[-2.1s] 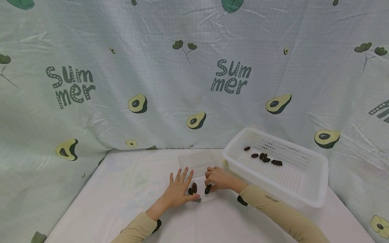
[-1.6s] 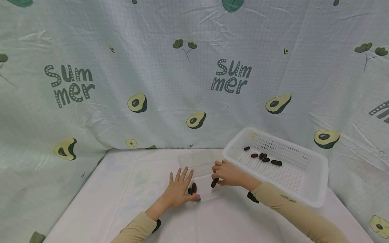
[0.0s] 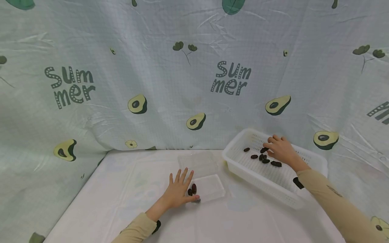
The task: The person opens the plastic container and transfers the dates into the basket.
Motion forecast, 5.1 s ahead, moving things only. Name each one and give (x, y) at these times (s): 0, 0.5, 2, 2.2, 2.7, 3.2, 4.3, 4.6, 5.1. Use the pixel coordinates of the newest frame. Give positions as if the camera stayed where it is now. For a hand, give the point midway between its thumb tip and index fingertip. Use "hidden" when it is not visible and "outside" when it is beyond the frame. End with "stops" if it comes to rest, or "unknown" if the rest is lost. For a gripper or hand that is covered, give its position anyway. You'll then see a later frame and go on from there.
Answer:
dark brown date: (264, 150) (264, 154) (264, 165) stops
right hand: (263, 149) (264, 154) (259, 157) (256, 158) (239, 164) (220, 176) (194, 190) stops

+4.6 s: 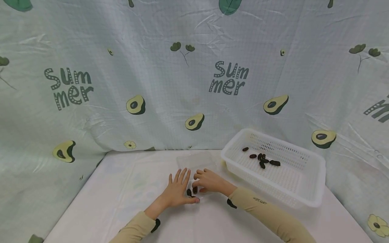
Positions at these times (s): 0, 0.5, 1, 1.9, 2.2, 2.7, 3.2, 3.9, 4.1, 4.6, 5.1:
reddish-brown date: (195, 189) (199, 189) (202, 187) (207, 184) (214, 181) (224, 173) (243, 163) (265, 151) (268, 148) (267, 146) (260, 152)
right hand: (194, 191) (195, 191) (198, 189) (205, 183) (211, 180) (224, 172) (243, 164) (262, 151) (263, 148) (266, 147) (258, 152)

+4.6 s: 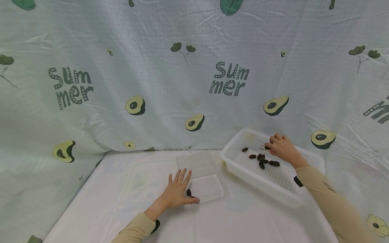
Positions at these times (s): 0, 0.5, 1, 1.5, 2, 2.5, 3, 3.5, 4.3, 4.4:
reddish-brown date: (267, 147) (260, 153) (259, 158) (251, 160) stops
right hand: (266, 148) (257, 153) (255, 156) (254, 155) (257, 153) (244, 161) (220, 177) (205, 187) (195, 197) (195, 197)

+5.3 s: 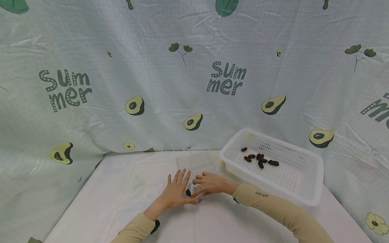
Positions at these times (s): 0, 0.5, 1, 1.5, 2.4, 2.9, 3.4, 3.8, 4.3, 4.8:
dark brown date: hidden (195, 196) (195, 194) (197, 194) (213, 177) (229, 164) (249, 153) (258, 145) (257, 146) (257, 151)
right hand: (196, 198) (195, 197) (195, 194) (196, 195) (212, 176) (229, 164) (249, 153) (258, 146) (257, 147) (256, 151)

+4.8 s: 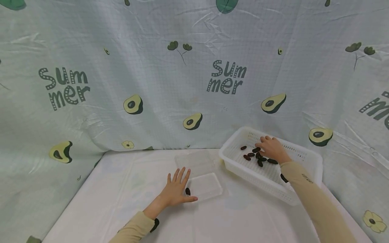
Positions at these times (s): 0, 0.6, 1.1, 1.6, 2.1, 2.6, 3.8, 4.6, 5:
dark brown date: (257, 150) (252, 161) stops
dark brown date: (188, 192) (188, 192) (188, 192) (188, 192) (188, 192) (188, 192) (188, 192) (191, 191) (200, 187)
right hand: (256, 149) (253, 150) (250, 147) (231, 159) (212, 171) (200, 181) (186, 192) (190, 192) (199, 188)

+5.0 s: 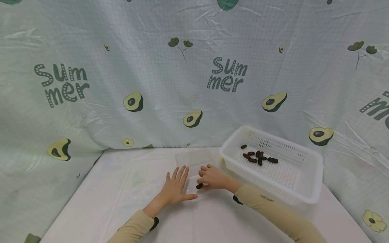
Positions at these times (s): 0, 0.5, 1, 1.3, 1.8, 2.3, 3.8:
dark brown date: (200, 186) (213, 180) (233, 169) (246, 161) (260, 148) (260, 148) (259, 154)
right hand: (199, 186) (212, 180) (233, 170) (246, 162) (260, 149) (259, 148) (254, 151)

